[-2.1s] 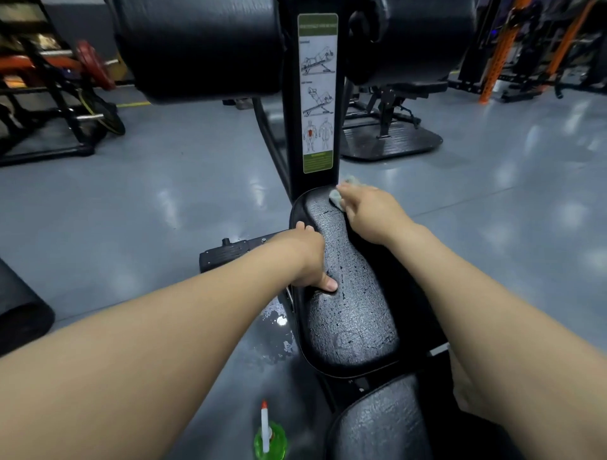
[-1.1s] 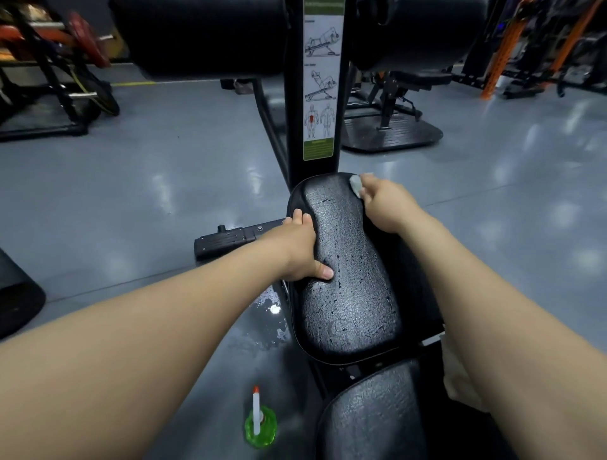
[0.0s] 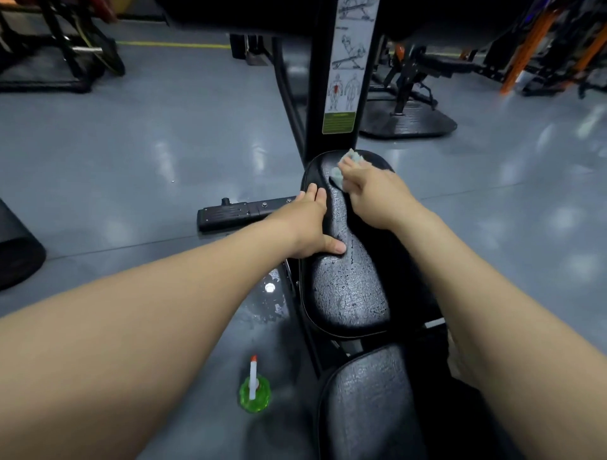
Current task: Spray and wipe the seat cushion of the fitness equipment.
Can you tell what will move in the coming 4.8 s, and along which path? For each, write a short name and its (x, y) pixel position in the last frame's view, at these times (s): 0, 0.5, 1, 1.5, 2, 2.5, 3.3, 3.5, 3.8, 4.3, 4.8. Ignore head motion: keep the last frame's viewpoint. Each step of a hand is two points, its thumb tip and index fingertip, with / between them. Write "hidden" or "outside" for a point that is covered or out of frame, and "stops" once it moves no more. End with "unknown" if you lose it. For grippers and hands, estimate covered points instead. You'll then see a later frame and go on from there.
light blue cloth: (343, 169) (338, 162) (345, 153) (332, 169) (314, 170) (304, 179) (341, 154) (372, 159) (376, 194) (384, 188) (392, 201)
left hand: (343, 247)/(320, 183) (342, 246)/(319, 183) (342, 245)/(320, 182) (332, 259)/(311, 216) (328, 262)/(311, 217) stops
right hand: (350, 184)/(341, 167) (344, 178)/(338, 162) (356, 162)/(351, 153) (337, 180)/(334, 167) (321, 177)/(312, 159) (304, 181)/(299, 174) (343, 156)/(344, 143) (373, 165)/(374, 154) (377, 209)/(375, 192) (390, 195)/(391, 197) (395, 210)/(397, 206)

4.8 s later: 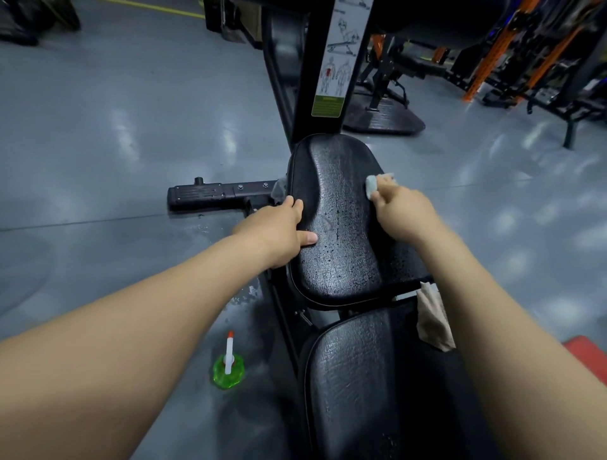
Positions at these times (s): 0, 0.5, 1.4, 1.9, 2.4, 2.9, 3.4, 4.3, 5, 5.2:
light blue cloth: (375, 185) (350, 186) (317, 169) (305, 185) (296, 198) (286, 196) (283, 196) (293, 153) (335, 209) (335, 203)
left hand: (313, 235)/(298, 197) (313, 234)/(298, 197) (315, 233)/(297, 203) (301, 251)/(286, 237) (300, 252)/(285, 241) (297, 250)/(284, 261) (297, 247)/(286, 257) (297, 251)/(281, 269) (294, 253)/(271, 267) (294, 253)/(273, 270)
right hand: (377, 194)/(378, 191) (349, 199)/(352, 192) (320, 183)/(316, 167) (311, 202)/(300, 192) (298, 211)/(291, 203) (292, 210)/(283, 200) (284, 211)/(278, 200) (299, 156)/(295, 136) (336, 230)/(331, 203) (335, 221)/(332, 192)

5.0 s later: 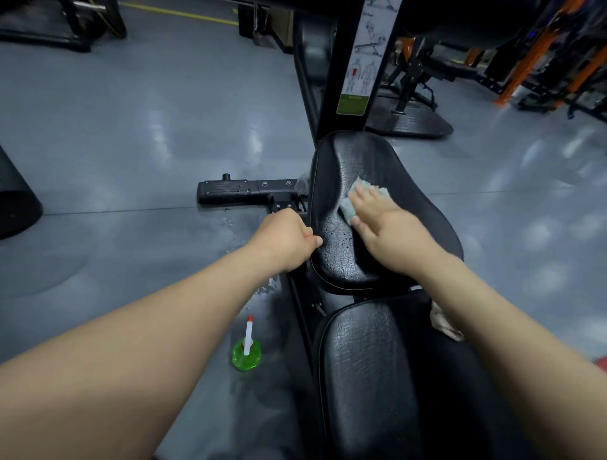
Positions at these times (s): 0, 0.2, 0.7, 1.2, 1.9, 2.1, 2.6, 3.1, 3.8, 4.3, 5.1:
light blue cloth: (356, 200) (355, 195) (343, 227) (310, 240) (332, 237) (354, 261) (368, 263) (419, 242) (434, 242) (441, 225) (415, 227)
left hand: (314, 238)/(293, 248) (315, 238)/(295, 252) (312, 239)/(311, 236) (267, 232)/(280, 231) (293, 215)/(304, 219) (313, 219)/(323, 205) (321, 226)/(334, 217) (367, 239)/(330, 211) (364, 247)/(337, 211) (362, 248)/(335, 211) (352, 248)/(335, 213)
right hand: (356, 220)/(352, 194) (355, 212)/(353, 185) (348, 245)/(338, 216) (314, 254)/(309, 245) (336, 263)/(324, 241) (360, 286)/(342, 262) (371, 289)/(358, 265) (422, 253)/(419, 223) (445, 263)/(440, 250) (444, 235)/(454, 224) (419, 237)/(424, 215)

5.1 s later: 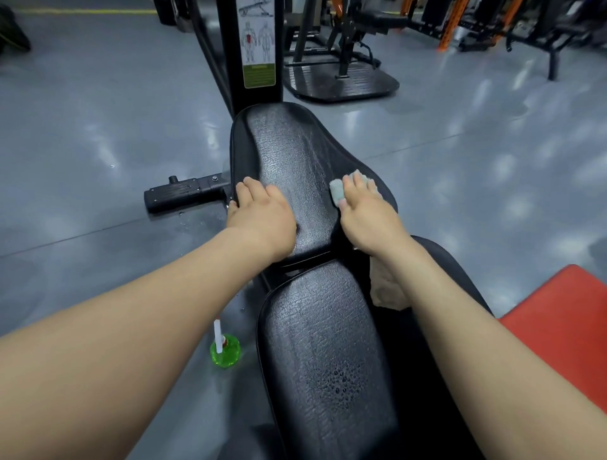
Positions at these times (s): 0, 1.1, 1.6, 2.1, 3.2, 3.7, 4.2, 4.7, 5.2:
light blue cloth: (342, 189) (307, 156) (295, 145) (295, 141) (361, 154) (392, 191) (325, 217) (252, 179) (333, 188)
left hand: (283, 223)/(259, 192) (292, 224)/(263, 195) (292, 221)/(264, 190) (293, 222)/(267, 198) (293, 220)/(270, 194) (292, 220)/(268, 195) (253, 204)/(254, 189) (173, 221)/(193, 215) (217, 231)/(219, 231)
right hand: (346, 197)/(350, 174) (310, 165)/(310, 140) (298, 154)/(298, 131) (301, 154)/(300, 139) (361, 156)/(357, 169) (393, 207)/(391, 214) (308, 247)/(321, 204) (254, 211)/(238, 204) (330, 208)/(321, 183)

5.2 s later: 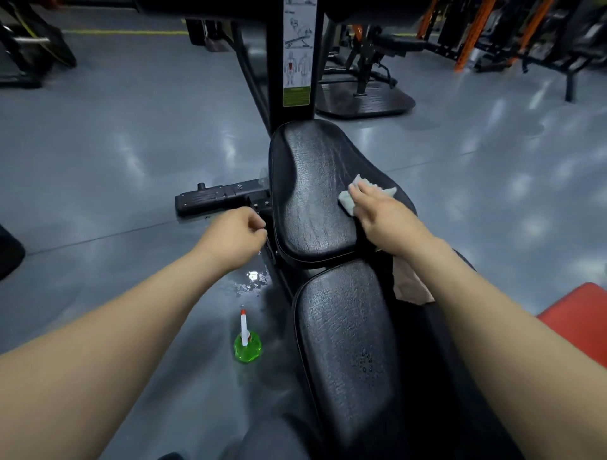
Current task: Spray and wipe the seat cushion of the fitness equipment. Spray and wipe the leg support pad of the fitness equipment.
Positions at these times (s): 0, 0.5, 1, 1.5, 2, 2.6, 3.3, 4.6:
beige cloth: (410, 284) (410, 284) (410, 284) (410, 284) (410, 284) (410, 284) (409, 301) (310, 374)
green spray bottle: (248, 342) (248, 342) (238, 342) (219, 330) (276, 275) (496, 398) (514, 447) outside
left hand: (261, 228)/(263, 228) (182, 264)/(181, 271) (158, 253)/(152, 265) (175, 320)/(182, 310) (278, 312)/(262, 273) (416, 277)/(402, 257) (413, 296)/(413, 273) (327, 378)/(331, 381)
right hand: (358, 213)/(350, 192) (230, 256)/(230, 253) (226, 335)/(243, 333) (223, 308)/(223, 308) (282, 207)/(289, 234) (507, 310)/(516, 346) (526, 345)/(543, 373) outside

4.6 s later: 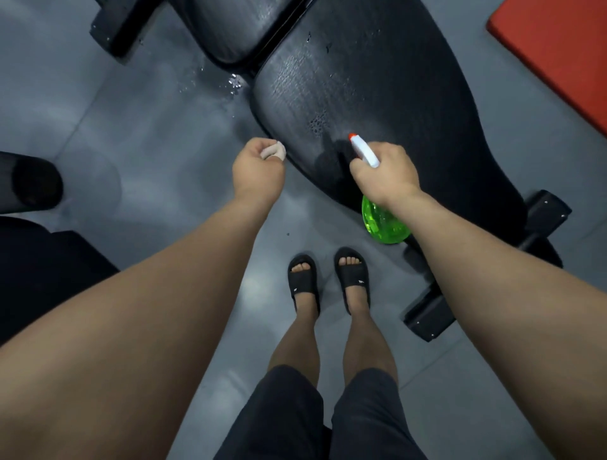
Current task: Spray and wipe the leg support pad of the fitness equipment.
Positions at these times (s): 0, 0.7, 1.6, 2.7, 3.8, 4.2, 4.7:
beige cloth: (273, 151) (296, 194) (378, 217) (422, 230) (515, 319) (490, 326) (470, 312)
green spray bottle: (382, 209) (398, 253) (468, 288) (496, 296) (506, 382) (480, 351) (487, 348)
left hand: (279, 150)/(281, 150) (297, 199)/(304, 198) (388, 219)/(388, 221) (431, 234)/(435, 235) (537, 327)/(521, 309) (488, 331)/(491, 330) (477, 316)/(472, 309)
right hand: (360, 165)/(370, 174) (387, 218)/(395, 227) (461, 251)/(466, 260) (497, 253)/(508, 265) (522, 373)/(514, 374) (481, 359)/(473, 358) (494, 357)/(489, 355)

